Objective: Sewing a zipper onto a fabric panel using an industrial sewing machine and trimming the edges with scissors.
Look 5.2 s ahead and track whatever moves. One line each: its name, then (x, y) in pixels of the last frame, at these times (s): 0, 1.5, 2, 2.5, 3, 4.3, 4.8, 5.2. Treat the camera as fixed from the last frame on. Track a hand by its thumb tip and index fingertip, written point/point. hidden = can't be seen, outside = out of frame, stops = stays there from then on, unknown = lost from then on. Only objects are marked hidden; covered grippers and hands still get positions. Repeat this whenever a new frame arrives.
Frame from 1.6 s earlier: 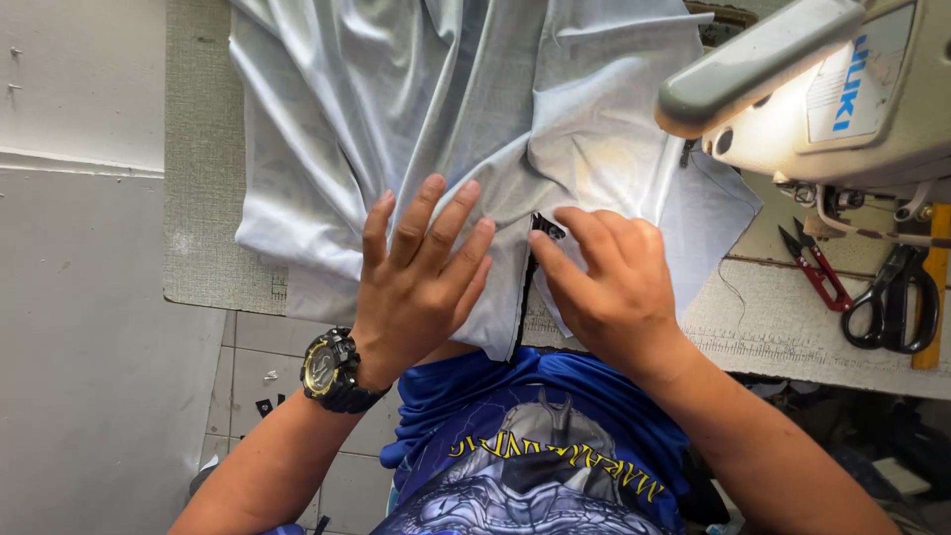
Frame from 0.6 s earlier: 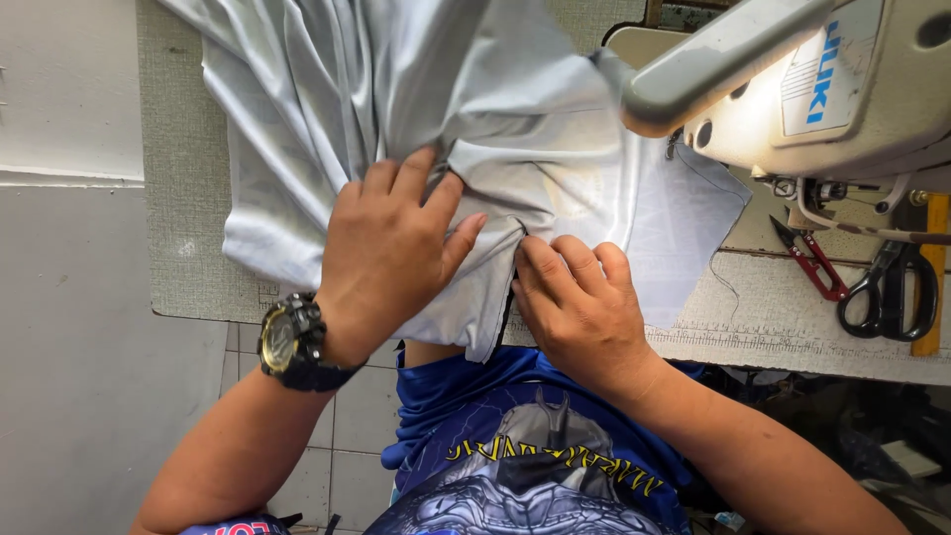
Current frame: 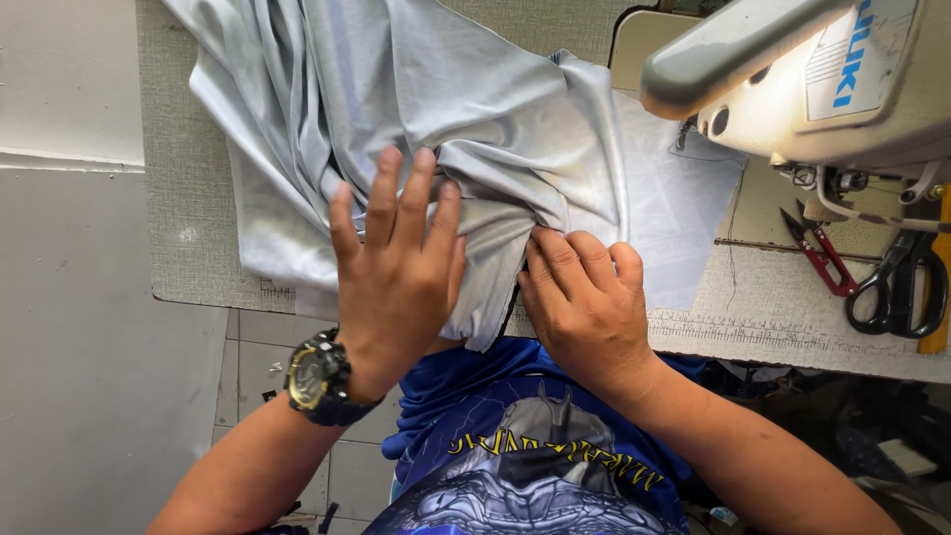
light gray fabric panel with black zipper: (431, 149) (373, 153) (380, 156) (397, 157) (397, 147) (388, 102) (396, 100) (383, 111)
left hand: (466, 235)/(459, 203) (519, 239)/(488, 208) (514, 237)/(504, 204) (490, 249)/(489, 210) (519, 277)/(507, 246) (534, 247)/(528, 241) (488, 211)/(510, 191) (530, 232)/(546, 198)
right hand: (524, 266)/(529, 246) (521, 278)/(529, 256) (521, 274)/(531, 251) (524, 270)/(535, 246) (537, 275)/(542, 246) (565, 254)/(561, 232) stops

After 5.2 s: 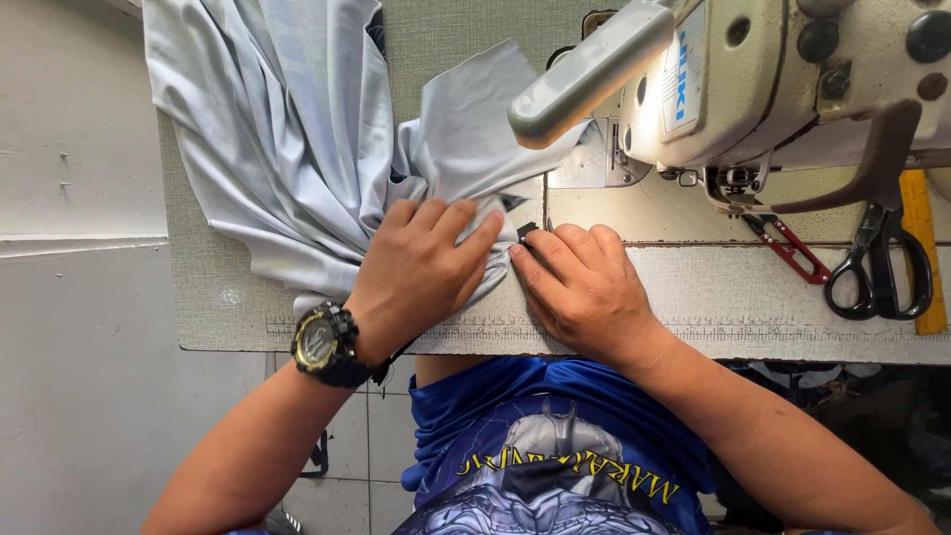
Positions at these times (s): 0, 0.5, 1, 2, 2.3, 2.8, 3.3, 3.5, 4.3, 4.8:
light gray fabric panel with black zipper: (342, 163) (340, 186) (342, 198) (348, 203) (347, 203) (332, 203) (346, 186) (354, 178) (370, 166) (375, 158)
left hand: (489, 251)/(498, 218) (497, 264)/(495, 246) (494, 258)/(498, 241) (505, 261)/(493, 249) (500, 257)/(494, 252) (497, 260)/(488, 264) (505, 263)/(496, 262) (519, 254)/(512, 255) (553, 244)/(547, 235) (563, 227)/(554, 221)
right hand: (522, 271)/(512, 251) (525, 267)/(520, 249) (520, 261)/(515, 251) (521, 261)/(513, 249) (524, 258)/(513, 244) (473, 175)/(477, 173) (558, 200)/(546, 148) (603, 255)/(624, 250) (618, 191)/(615, 192) (628, 189)/(617, 188)

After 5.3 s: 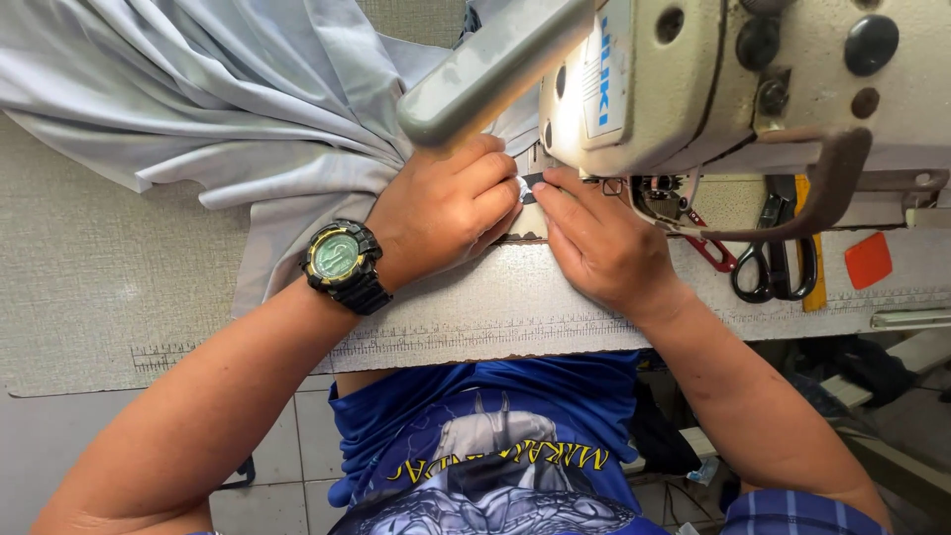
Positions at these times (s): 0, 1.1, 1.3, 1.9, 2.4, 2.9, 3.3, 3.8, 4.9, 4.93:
light gray fabric panel with black zipper: (282, 111) (290, 96) (293, 99) (296, 90) (288, 99) (287, 105) (271, 100) (277, 92) stops
left hand: (519, 193)/(510, 191) (537, 163)/(523, 159) (542, 156)/(514, 167) (552, 146)/(512, 160) (540, 135)/(500, 154) (536, 137)/(500, 157) (532, 139)/(499, 155) (528, 137)/(495, 155) (514, 135)/(491, 153) (513, 136)/(492, 153)
right hand: (554, 211)/(536, 191) (592, 194)/(549, 154) (590, 195)/(552, 152) (606, 188)/(586, 182) (605, 191)/(554, 132) (596, 192)/(549, 136) (599, 195)/(560, 140) (596, 161)/(555, 134) (928, 263)/(946, 210) (930, 272)/(949, 213)

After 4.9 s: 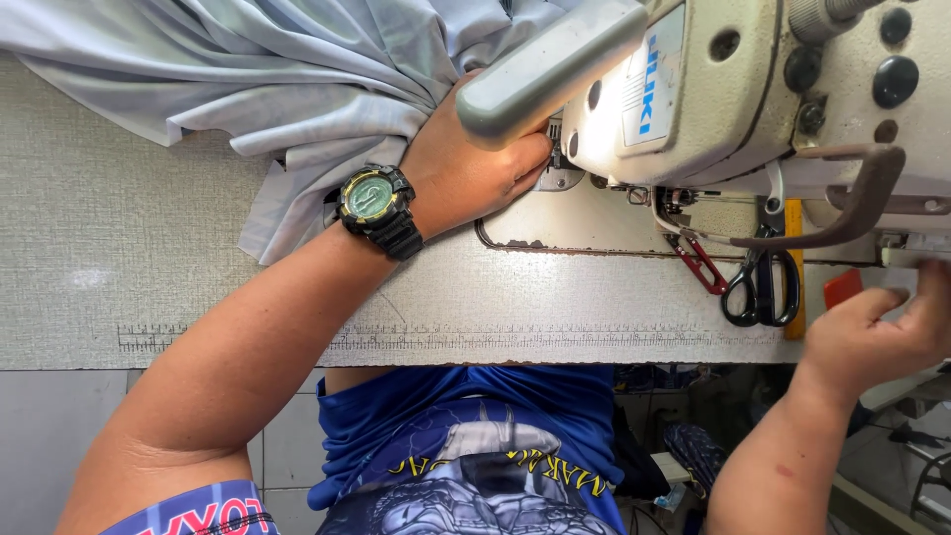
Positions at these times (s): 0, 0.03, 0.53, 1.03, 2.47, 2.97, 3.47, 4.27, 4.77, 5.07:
light gray fabric panel with black zipper: (305, 82) (303, 81) (301, 81) (298, 80) (287, 75) (264, 77) (151, 78) (126, 223) (129, 234) (126, 239)
large black tailor's scissors: (764, 265) (764, 265) (764, 265) (764, 265) (764, 265) (764, 265) (764, 265) (700, 396) (474, 403) (473, 408)
left hand: (535, 148)/(512, 162) (533, 149)/(512, 163) (542, 147)/(517, 155) (543, 147)/(519, 155) (542, 151)/(525, 154) (490, 91)/(488, 103) (364, 81)/(357, 84) (361, 266)/(346, 275) stops

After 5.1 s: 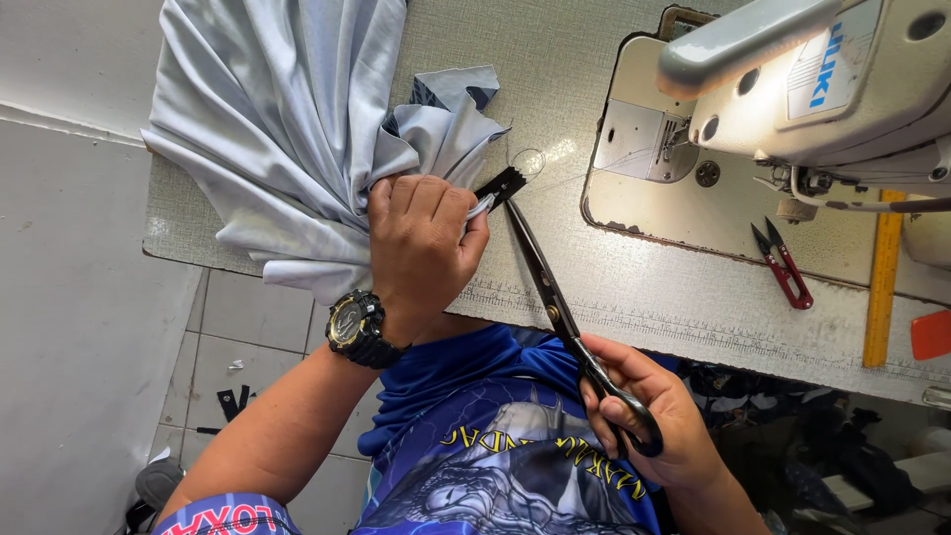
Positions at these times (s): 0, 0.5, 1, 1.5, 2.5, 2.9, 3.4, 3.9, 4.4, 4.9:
light gray fabric panel with black zipper: (305, 141) (306, 141) (317, 138) (321, 141) (331, 149) (363, 150) (417, 141) (452, 124) (468, 146) (575, 141)
large black tailor's scissors: (574, 342) (573, 344) (620, 366) (571, 348) (655, 356) (831, 300) (845, 283) stops
left hand: (478, 206)/(468, 209) (478, 207)/(468, 210) (490, 222)/(490, 222) (489, 228)/(486, 234) (499, 259)/(491, 259) (388, 194)/(333, 147) (441, 40)/(428, 16) outside/(194, 12) (395, 220)/(377, 189) (488, 115)/(495, 104)
right hand: (611, 405)/(584, 340) (619, 406)/(584, 343) (629, 450)/(631, 368) (571, 418)/(578, 346) (647, 434)/(667, 360) (795, 338)/(838, 305) (654, 331)/(658, 302) (521, 322)/(561, 274) (563, 335)/(569, 313) (521, 310)/(536, 282)

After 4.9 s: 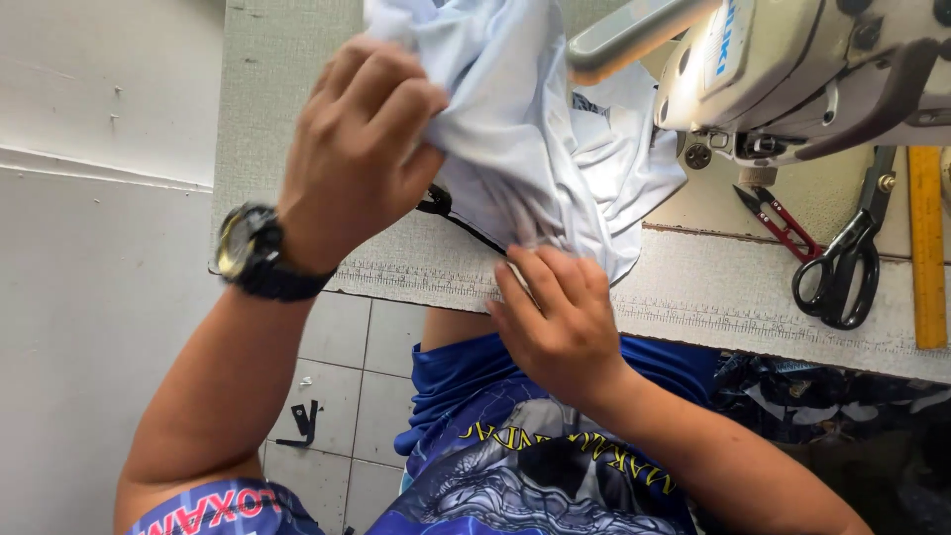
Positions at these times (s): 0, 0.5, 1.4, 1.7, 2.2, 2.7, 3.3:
light gray fabric panel with black zipper: (513, 134) (469, 142) (484, 141) (466, 150) (420, 144) (417, 137) (404, 169)
left hand: (428, 121)/(426, 110) (541, 237)/(561, 202) (559, 174)/(562, 135) (490, 145)/(472, 94) (423, 180)/(407, 149) (404, 178)/(402, 170) (355, 227)/(349, 223)
right hand: (493, 293)/(504, 267) (605, 274)/(613, 251) (573, 287)/(577, 270) (574, 244)/(574, 224) (493, 221)/(537, 176) (485, 218)/(478, 203) (447, 245)/(437, 226)

